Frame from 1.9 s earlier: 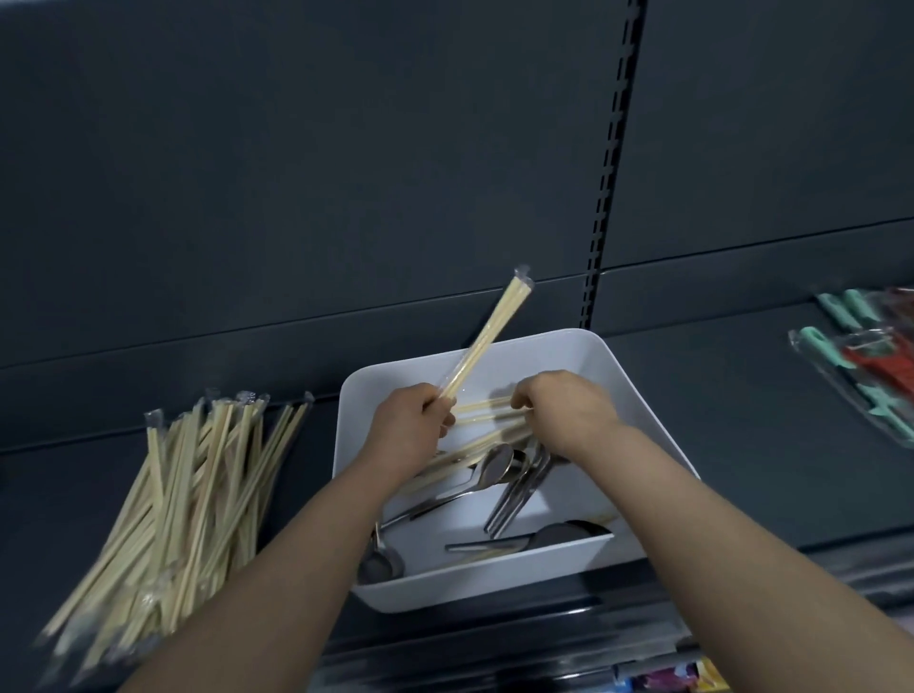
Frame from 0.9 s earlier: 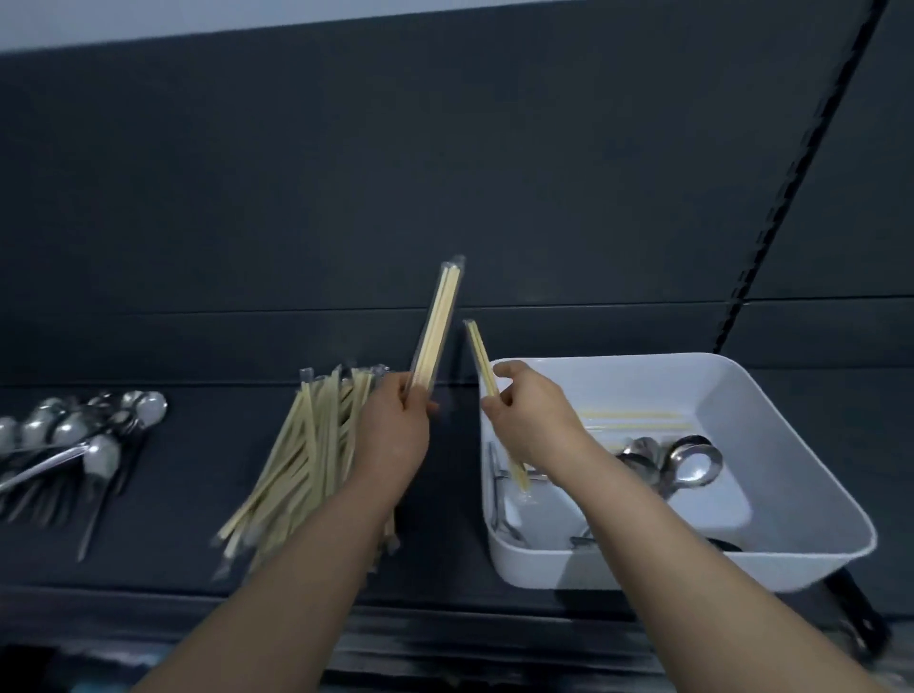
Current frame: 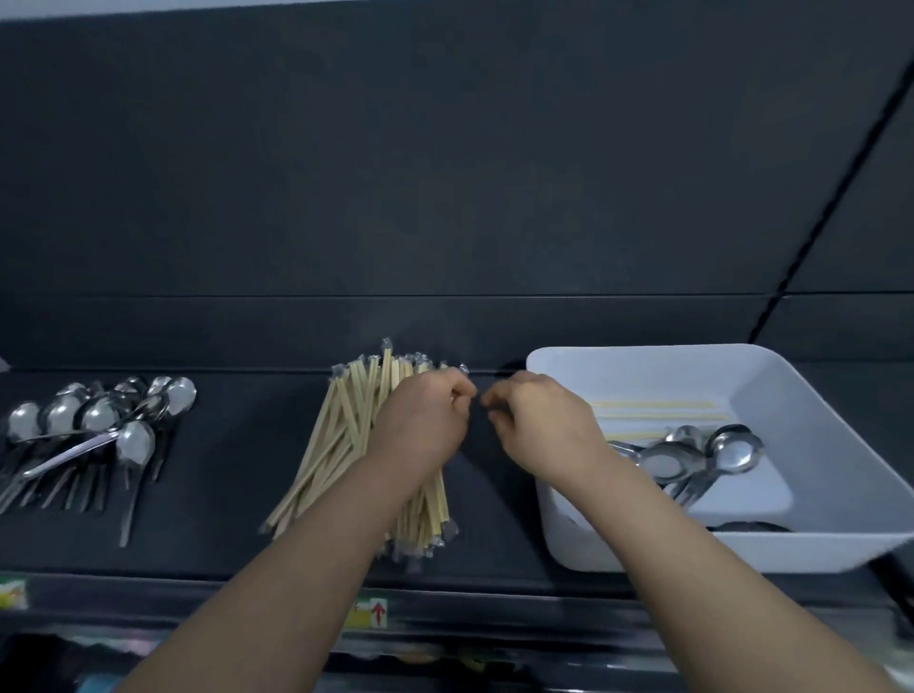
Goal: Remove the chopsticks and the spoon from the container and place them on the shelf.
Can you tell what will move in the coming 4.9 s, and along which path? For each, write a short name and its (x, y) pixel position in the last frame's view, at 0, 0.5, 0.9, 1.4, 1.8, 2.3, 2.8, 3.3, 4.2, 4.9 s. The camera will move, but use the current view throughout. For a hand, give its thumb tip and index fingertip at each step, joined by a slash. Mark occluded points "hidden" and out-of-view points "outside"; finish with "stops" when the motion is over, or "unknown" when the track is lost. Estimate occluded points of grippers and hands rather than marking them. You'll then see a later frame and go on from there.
bunch of metal spoons: (650, 457) (650, 457) (648, 455) (647, 389) (633, 384) (621, 377) (437, 355) (155, 426) (55, 433) hidden
metal spoon: hidden hidden (744, 465) (744, 465) (702, 453) (703, 412) (464, 374) (197, 418) outside hidden
left hand: (461, 392)/(475, 392) (610, 439)/(614, 437) (612, 451)/(607, 451) (623, 402)/(624, 410) (609, 396)/(607, 400) (595, 390)/(597, 393) (428, 384)/(435, 383) (162, 453)/(159, 449) (37, 428)/(48, 420) (409, 381)/(423, 391)
right hand: (495, 404)/(480, 398) (748, 433)/(711, 422) (765, 431)/(734, 428) (748, 435)/(724, 437) (618, 462)/(657, 446) (690, 443)/(684, 441) (495, 383)/(495, 389) (273, 427)/(273, 431) (139, 428)/(134, 430) (491, 405)/(483, 404)

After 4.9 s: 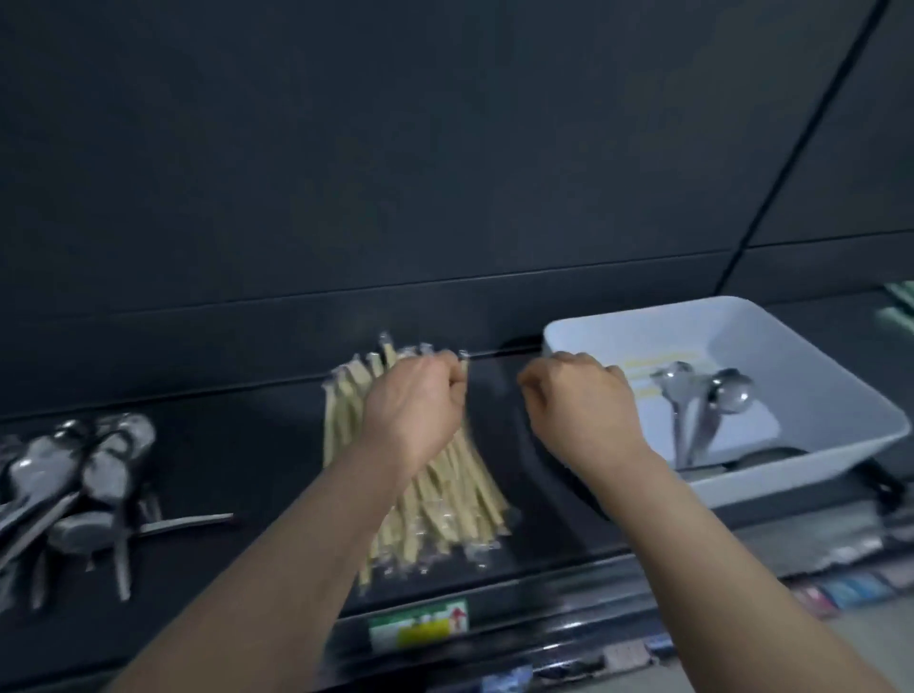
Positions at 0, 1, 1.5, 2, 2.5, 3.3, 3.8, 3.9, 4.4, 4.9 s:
metal spoon: (677, 403) (683, 411) (658, 361) (652, 370) (613, 325) (145, 520) (8, 508) (13, 506) hidden hidden
stacked metal spoons: (717, 409) (717, 409) (714, 421) (709, 408) (687, 338) (270, 481) (94, 498) (99, 497) (94, 526) hidden
left hand: (450, 373)/(462, 381) (673, 412)/(681, 410) (640, 363)/(646, 374) (647, 370)/(641, 383) (617, 332)/(626, 339) (136, 536)/(150, 561) outside outside (64, 455)/(84, 453) (442, 399)/(458, 402)
right hand: (541, 385)/(527, 386) (780, 402)/(758, 411) (704, 420)/(715, 395) (712, 416)/(709, 403) (675, 336)/(677, 322) (266, 505)/(265, 463) (122, 491)/(121, 477) (109, 493)/(115, 477) (178, 460)/(179, 453) (549, 413)/(535, 409)

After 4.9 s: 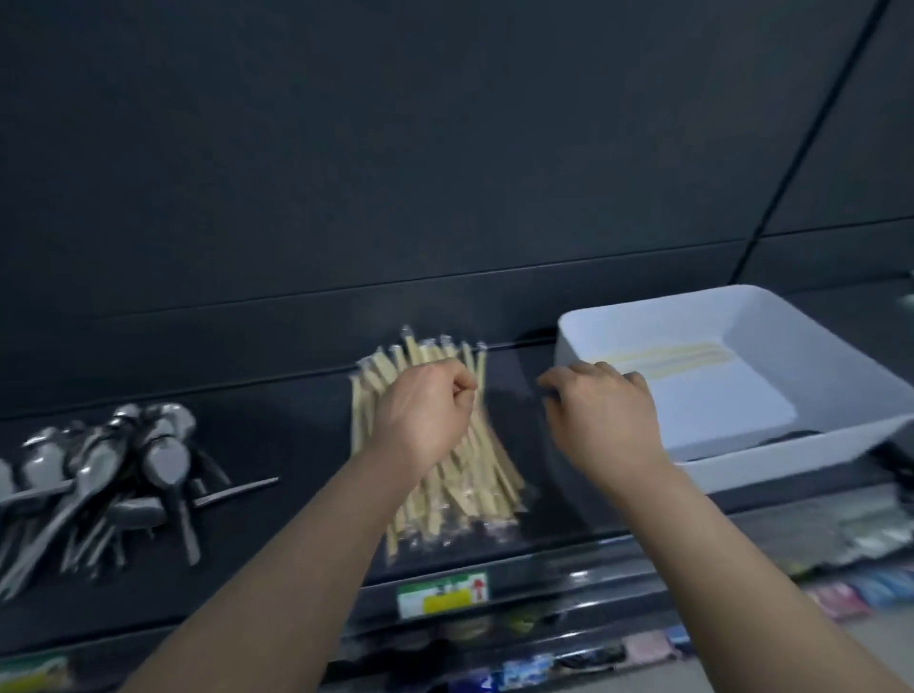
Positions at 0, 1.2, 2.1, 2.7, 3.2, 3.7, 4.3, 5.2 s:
metal spoon: (764, 443) (721, 387) (734, 393) (753, 379) (774, 340) (782, 340) (573, 352) (91, 528)
metal spoon: (653, 435) (653, 435) (685, 406) (696, 342) (716, 353) (714, 363) (495, 405) outside
metal spoon: hidden hidden (696, 383) (696, 383) (696, 383) (687, 386) (480, 358) outside
left hand: (461, 383)/(476, 386) (630, 334)/(633, 341) (633, 378)/(637, 368) (653, 365)/(646, 367) (673, 369)/(670, 376) (666, 389)/(647, 387) (484, 413)/(476, 430) outside
right hand: (562, 396)/(549, 392) (701, 388)/(680, 379) (729, 362)/(715, 365) (727, 387)/(740, 385) (767, 352)/(778, 357) (766, 354)/(766, 357) (569, 367)/(569, 369) (101, 538)/(114, 545)

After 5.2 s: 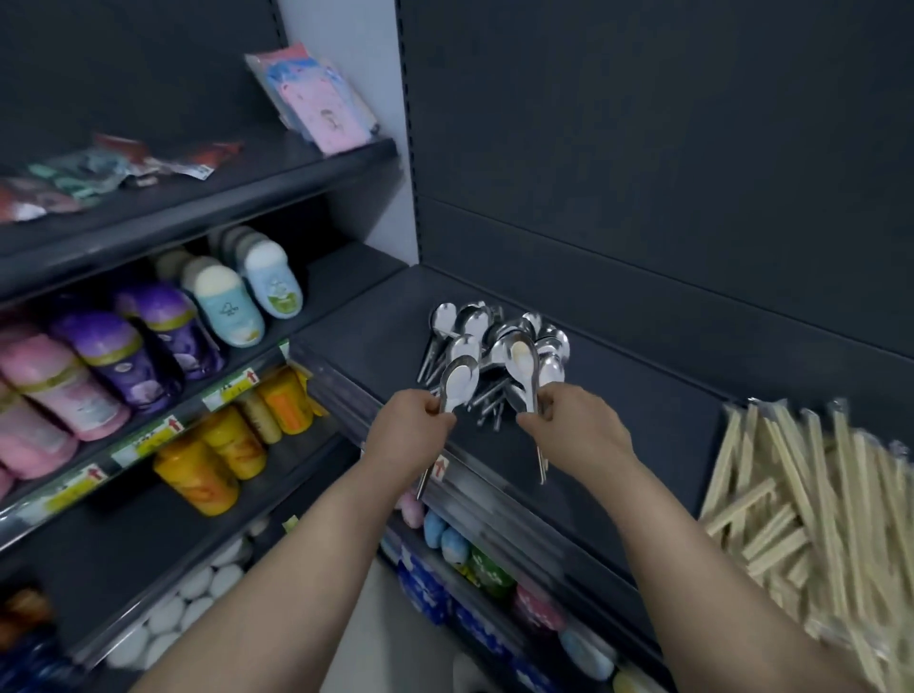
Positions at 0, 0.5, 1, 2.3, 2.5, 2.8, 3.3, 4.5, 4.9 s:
metal spoon: (531, 400) (477, 326) (462, 330) hidden hidden hidden hidden hidden hidden
metal spoon: (447, 412) (419, 339) (421, 338) hidden hidden hidden hidden hidden hidden
left hand: (447, 414)/(436, 434) (415, 343)/(408, 350) (421, 330)/(414, 332) outside outside outside outside outside outside
right hand: (525, 409)/(537, 423) (481, 330)/(488, 327) (441, 329)/(451, 342) outside outside outside outside outside outside

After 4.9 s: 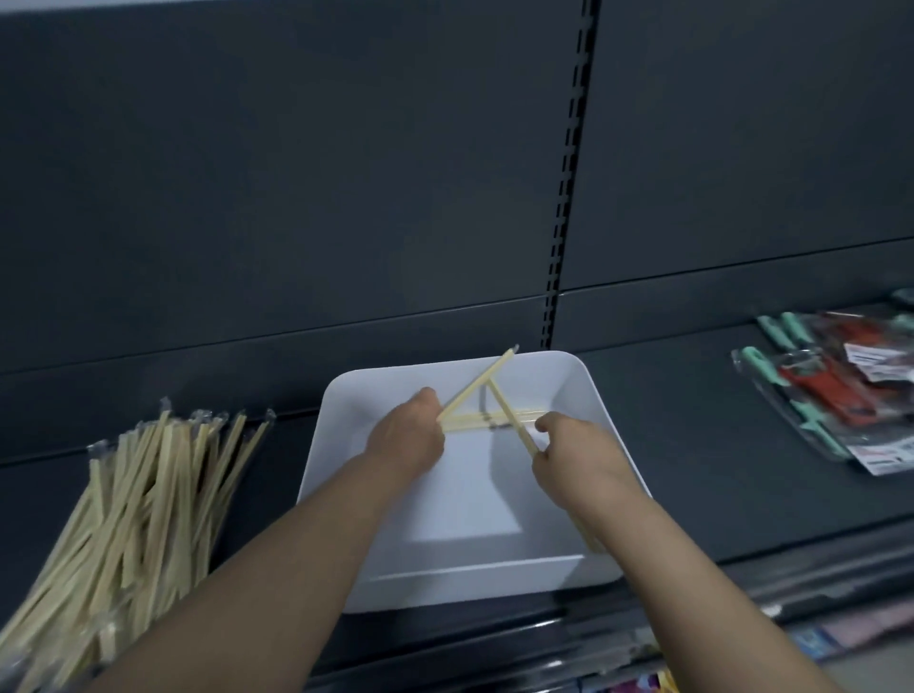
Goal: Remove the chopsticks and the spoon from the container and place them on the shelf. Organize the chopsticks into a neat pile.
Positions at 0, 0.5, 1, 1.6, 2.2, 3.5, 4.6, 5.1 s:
white plastic container: (468, 479) (468, 479) (468, 479) (468, 479) (468, 479) (468, 479) (536, 420) (677, 426)
wrapped chopstick pair: (454, 400) (449, 469) (232, 408) (146, 524) hidden hidden hidden hidden
wrapped chopstick pair: (540, 457) (532, 434) (331, 411) (249, 527) (257, 507) stops
wrapped chopstick pair: hidden hidden (483, 461) (483, 461) (472, 464) (239, 458) stops
left hand: (420, 425)/(428, 421) (438, 481)/(421, 477) (253, 397)/(259, 421) (159, 464)/(168, 445) (439, 487)/(433, 474) (232, 458)/(237, 466) (348, 419)/(375, 431) (562, 406)/(560, 416)
right hand: (559, 452)/(542, 432) (536, 420)/(524, 398) (309, 403)/(301, 373) (233, 456)/(230, 460) (523, 458)/(505, 441) (247, 507)/(259, 500) (474, 413)/(486, 442) (704, 487)/(683, 492)

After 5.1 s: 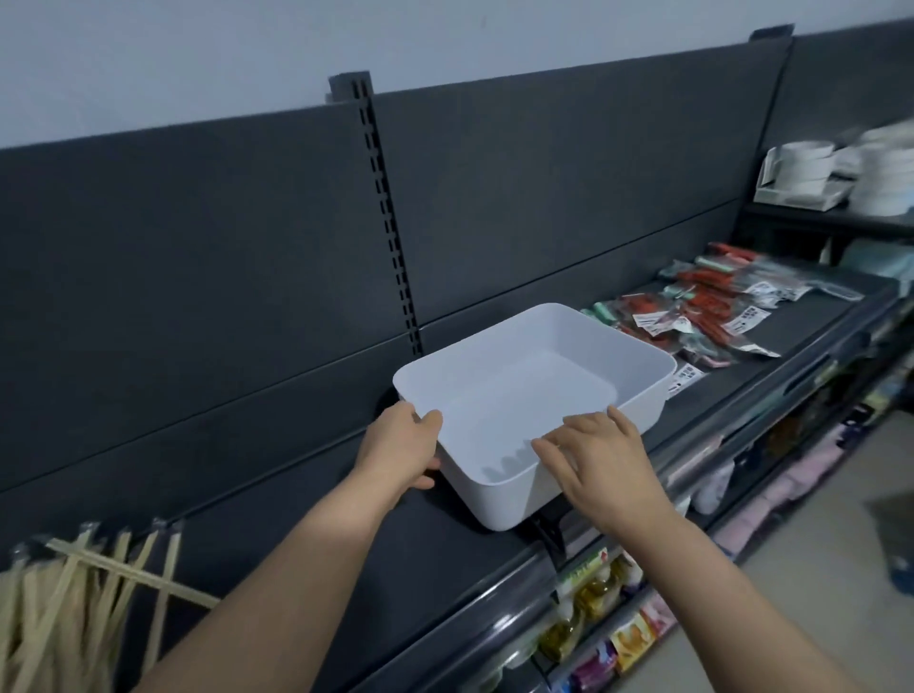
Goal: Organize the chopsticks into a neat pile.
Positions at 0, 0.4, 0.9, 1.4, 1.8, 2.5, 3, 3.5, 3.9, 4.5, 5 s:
white plastic container: (534, 407) (570, 386) (526, 388) stops
wrapped chopstick pair: (136, 574) (136, 574) (136, 574) (115, 579) hidden hidden hidden hidden hidden hidden hidden
pile of wrapped chopsticks: (64, 614) (64, 614) (64, 614) outside outside (320, 550) (321, 547) (314, 563) stops
bundle of wrapped chopsticks: hidden hidden hidden hidden hidden hidden hidden (334, 503) (85, 529) outside outside
left hand: (431, 414)/(434, 424) (490, 400)/(480, 388) (253, 515)/(267, 504) outside outside (297, 514)/(279, 510) (267, 550)/(281, 520) (238, 558)/(246, 538) (78, 520)/(97, 511) outside outside
right hand: (537, 437)/(537, 451) (574, 402)/(566, 408) (329, 503)/(313, 493) (149, 627)/(133, 595) (72, 665)/(130, 591) (335, 528)/(363, 504) (286, 529)/(342, 459) (338, 508)/(344, 493) (136, 573)/(123, 558) outside (78, 662)/(48, 653)

